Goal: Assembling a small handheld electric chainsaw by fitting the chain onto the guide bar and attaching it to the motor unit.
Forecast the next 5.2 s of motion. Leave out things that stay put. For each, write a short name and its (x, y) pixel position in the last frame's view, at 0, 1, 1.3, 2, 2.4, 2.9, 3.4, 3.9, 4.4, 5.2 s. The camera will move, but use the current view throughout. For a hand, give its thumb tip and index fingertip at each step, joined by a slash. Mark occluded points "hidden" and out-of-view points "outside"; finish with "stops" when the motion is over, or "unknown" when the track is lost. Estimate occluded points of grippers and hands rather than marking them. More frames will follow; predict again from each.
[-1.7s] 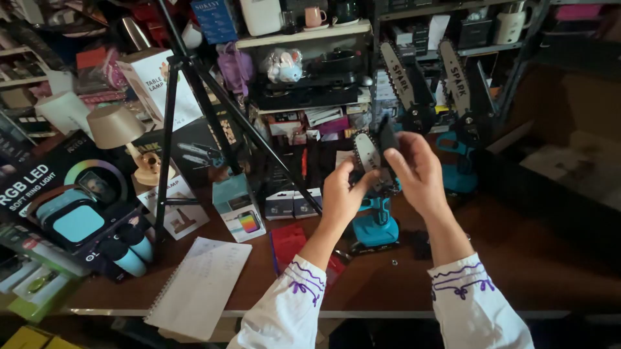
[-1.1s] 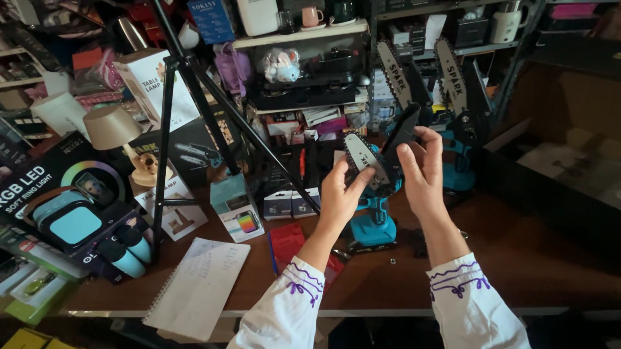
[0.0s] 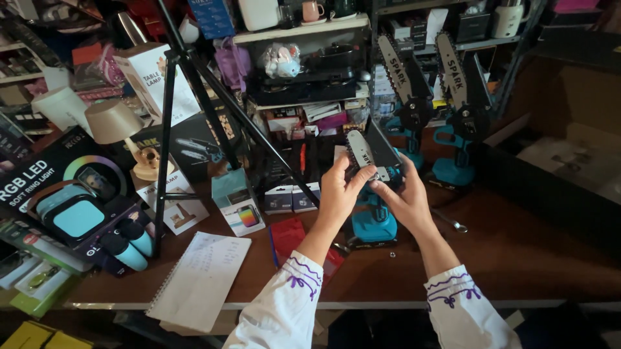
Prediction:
teal mini chainsaw motor unit: (375, 201) (374, 205) (376, 207) (381, 207) (378, 206) (369, 209) stops
black plastic side cover: (415, 238) (415, 238) (415, 238) (429, 240) (433, 231) (395, 194) (387, 189) stops
left hand: (379, 166)/(365, 160) (383, 177)/(361, 179) (382, 179)/(358, 180) (381, 181)/(359, 180) (381, 181)/(357, 180) (385, 177)/(366, 172) (385, 178)/(368, 172) (379, 178)/(362, 175) stops
right hand: (373, 184)/(393, 151) (381, 185)/(394, 154) (385, 191)/(397, 156) (419, 254)/(429, 226) (430, 248)/(438, 218) (376, 204)/(420, 182) (370, 196)/(406, 176) (369, 195)/(402, 174) (371, 196)/(402, 175) (376, 197)/(408, 177)

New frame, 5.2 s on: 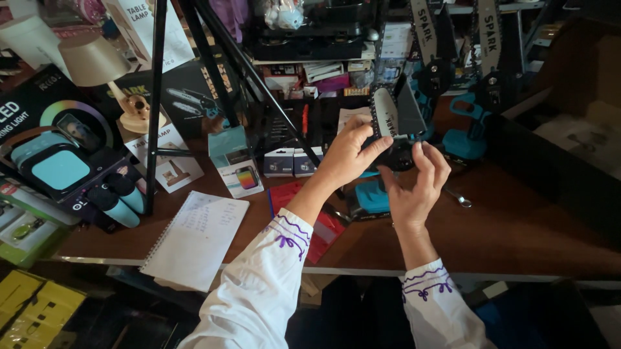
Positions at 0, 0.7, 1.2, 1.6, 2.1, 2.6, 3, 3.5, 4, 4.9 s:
teal mini chainsaw motor unit: (376, 179) (374, 180) (375, 180) (375, 183) (373, 186) (390, 191) (399, 189) (413, 211) (408, 224) (410, 217)
short silver SPARK guide bar: (386, 114) (385, 115) (385, 117) (380, 116) (380, 114) (362, 106) (347, 118) (338, 180) (334, 205) (347, 207)
dark metal saw chain loop: (376, 115) (373, 116) (372, 117) (368, 117) (368, 115) (352, 109) (339, 126) (337, 188) (331, 214) (352, 214)
black plastic side cover: (399, 155) (397, 155) (399, 155) (397, 154) (397, 157) (398, 150) (396, 147) (381, 183) (376, 201) (413, 188)
left hand: (390, 142)/(371, 144) (388, 141)/(375, 143) (388, 141)/(372, 144) (391, 137)/(372, 143) (389, 138)/(373, 143) (378, 129)/(370, 134) (368, 129)/(365, 133) (353, 178)/(344, 181) (349, 205)/(347, 212) (355, 211)/(358, 213)
right hand: (384, 163)/(422, 143) (375, 165)/(416, 140) (379, 165)/(417, 143) (380, 167)/(416, 144) (380, 169)/(418, 146) (380, 168)/(406, 131) (383, 167)/(393, 128) (384, 199)/(372, 168) (385, 220)/(360, 185) (406, 204)/(417, 171)

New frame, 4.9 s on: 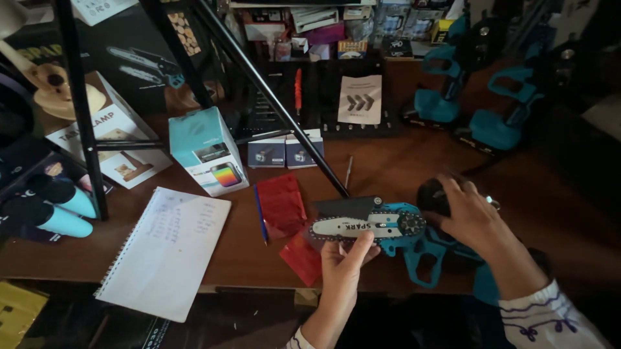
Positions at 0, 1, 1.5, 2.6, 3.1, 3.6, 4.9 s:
left hand: (366, 233)/(370, 235) (372, 233)/(371, 241) (368, 230)/(365, 232) (367, 229)/(357, 214) (368, 230)/(359, 220) (368, 229)/(363, 227) (412, 249)/(409, 241)
right hand: (425, 216)/(439, 174) (415, 233)/(415, 217) (412, 235)/(408, 215) (412, 222)/(414, 222) (413, 219)/(415, 219) stops

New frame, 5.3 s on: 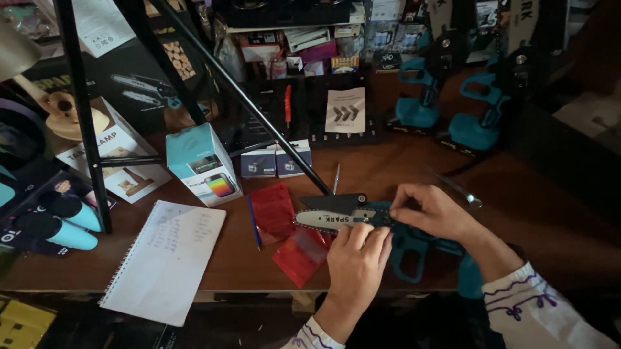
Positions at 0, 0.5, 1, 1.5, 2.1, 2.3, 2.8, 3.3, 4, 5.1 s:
short silver SPARK guide bar: (335, 220) (308, 222) (346, 222) stops
dark metal saw chain loop: (340, 227) (382, 218) (383, 220) (386, 213) (389, 217) (388, 212) (388, 203) (392, 204) (389, 213) (385, 214)
left hand: (390, 232)/(386, 232) (384, 224)/(384, 207) (382, 220)/(388, 214) (384, 211)/(387, 207) (388, 211)/(385, 208) (386, 204)/(387, 203) (385, 198)/(399, 198) (384, 193)/(388, 197) (378, 205)/(392, 204) (383, 206)/(397, 212)
right hand: (392, 214)/(393, 215) (391, 217)/(392, 215) (393, 225)/(395, 212) (401, 248)/(391, 228) (402, 246)/(390, 225) (406, 239)/(384, 216) (396, 225)/(389, 207) (402, 220)/(391, 207) (399, 232)/(392, 214) (395, 233)/(390, 213)

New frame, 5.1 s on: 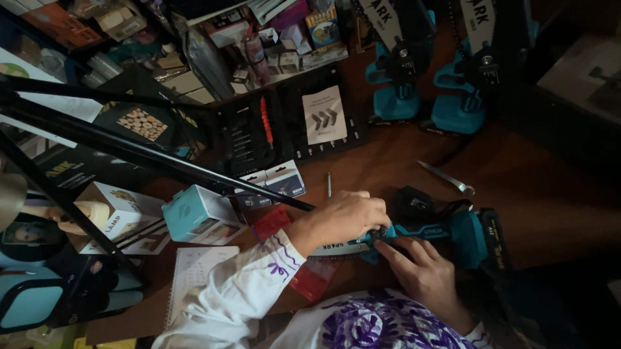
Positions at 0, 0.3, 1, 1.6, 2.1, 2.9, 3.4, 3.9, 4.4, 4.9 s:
dark metal saw chain loop: (376, 236) (373, 235) (368, 236) (369, 234) (366, 238) (350, 255) (342, 255) stops
left hand: (374, 225)/(388, 228) (377, 226)/(386, 228) (380, 225)/(385, 226) (384, 220)/(387, 222) (375, 218)/(379, 218) (319, 257)/(318, 266) (312, 254)/(312, 263) (302, 258)/(307, 261) (300, 262)/(309, 255) (310, 263)/(311, 269)

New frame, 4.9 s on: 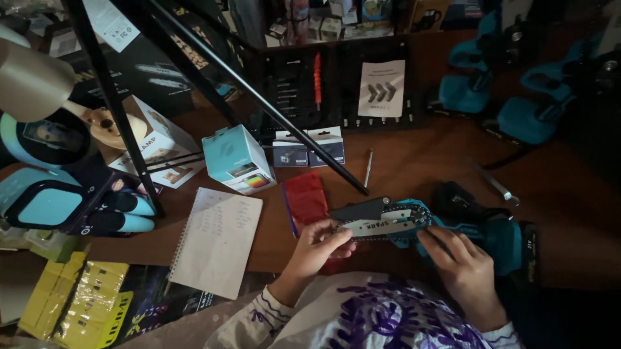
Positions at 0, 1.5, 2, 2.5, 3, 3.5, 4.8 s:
teal mini chainsaw motor unit: (460, 231) (460, 231) (460, 231) (460, 231) (460, 231) (460, 231) (436, 228)
short silver SPARK guide bar: (376, 226) (365, 232) (355, 261) (394, 159) (402, 149) (407, 166) (412, 207)
dark metal saw chain loop: (384, 236) (378, 247) (373, 243) (378, 171) (394, 168) (399, 177) (409, 215)
left hand: (350, 232)/(348, 238) (339, 245)/(344, 229) (324, 267)/(333, 250) (381, 157)/(391, 140) (387, 139)/(391, 139) (373, 159)/(375, 154) (425, 327)/(397, 259)
right hand: (433, 242)/(419, 233) (419, 262)/(406, 246) (402, 289)/(399, 273) (408, 249)/(393, 231) (467, 262)/(481, 239) (451, 267)/(463, 219) (449, 252)/(451, 225)

